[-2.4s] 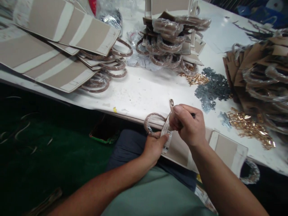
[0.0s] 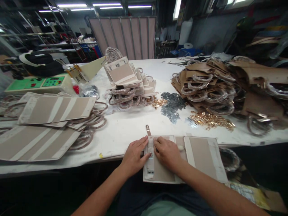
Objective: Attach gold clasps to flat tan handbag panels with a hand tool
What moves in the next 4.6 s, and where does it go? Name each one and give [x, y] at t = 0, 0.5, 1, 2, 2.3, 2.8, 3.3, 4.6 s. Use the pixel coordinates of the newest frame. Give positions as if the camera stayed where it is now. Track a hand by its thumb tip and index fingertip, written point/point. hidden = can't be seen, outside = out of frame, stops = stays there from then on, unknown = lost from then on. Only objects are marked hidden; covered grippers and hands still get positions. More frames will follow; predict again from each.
hand tool with wrapped grip: [179, 148] [179, 148] [176, 147] hidden hidden hidden [179, 106] hidden
left hand: [148, 153]/[149, 140] [146, 153]/[149, 138] [148, 152]/[149, 138] [149, 155]/[148, 138] [149, 156]/[149, 138] [149, 156]/[149, 138] [149, 156]/[149, 139] [149, 142]/[148, 143]
right hand: [156, 148]/[154, 143] [155, 147]/[152, 139] [154, 148]/[152, 142] [171, 113]/[171, 112] [171, 114]/[171, 114] [173, 115]/[172, 116] [174, 109]/[172, 108] [154, 141]/[152, 141]

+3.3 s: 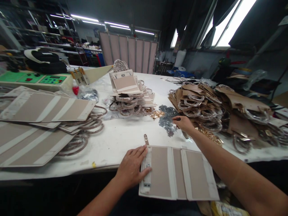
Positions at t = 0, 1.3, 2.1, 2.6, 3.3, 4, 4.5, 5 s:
hand tool with wrapped grip: [178, 119] hidden hidden [169, 140] [164, 146] [152, 137] [155, 143] [156, 142]
left hand: [148, 167]/[149, 149] [149, 151]/[148, 153] [151, 151]/[148, 151] [149, 151]/[149, 152] [151, 151]/[149, 152] [149, 152]/[147, 153] stops
right hand: [174, 122]/[172, 120] [153, 151]/[151, 151] [156, 153]/[155, 153] [158, 140]/[159, 140] [168, 130]/[171, 141] [143, 132]/[150, 142] [149, 133]/[156, 143] [151, 134]/[158, 144]

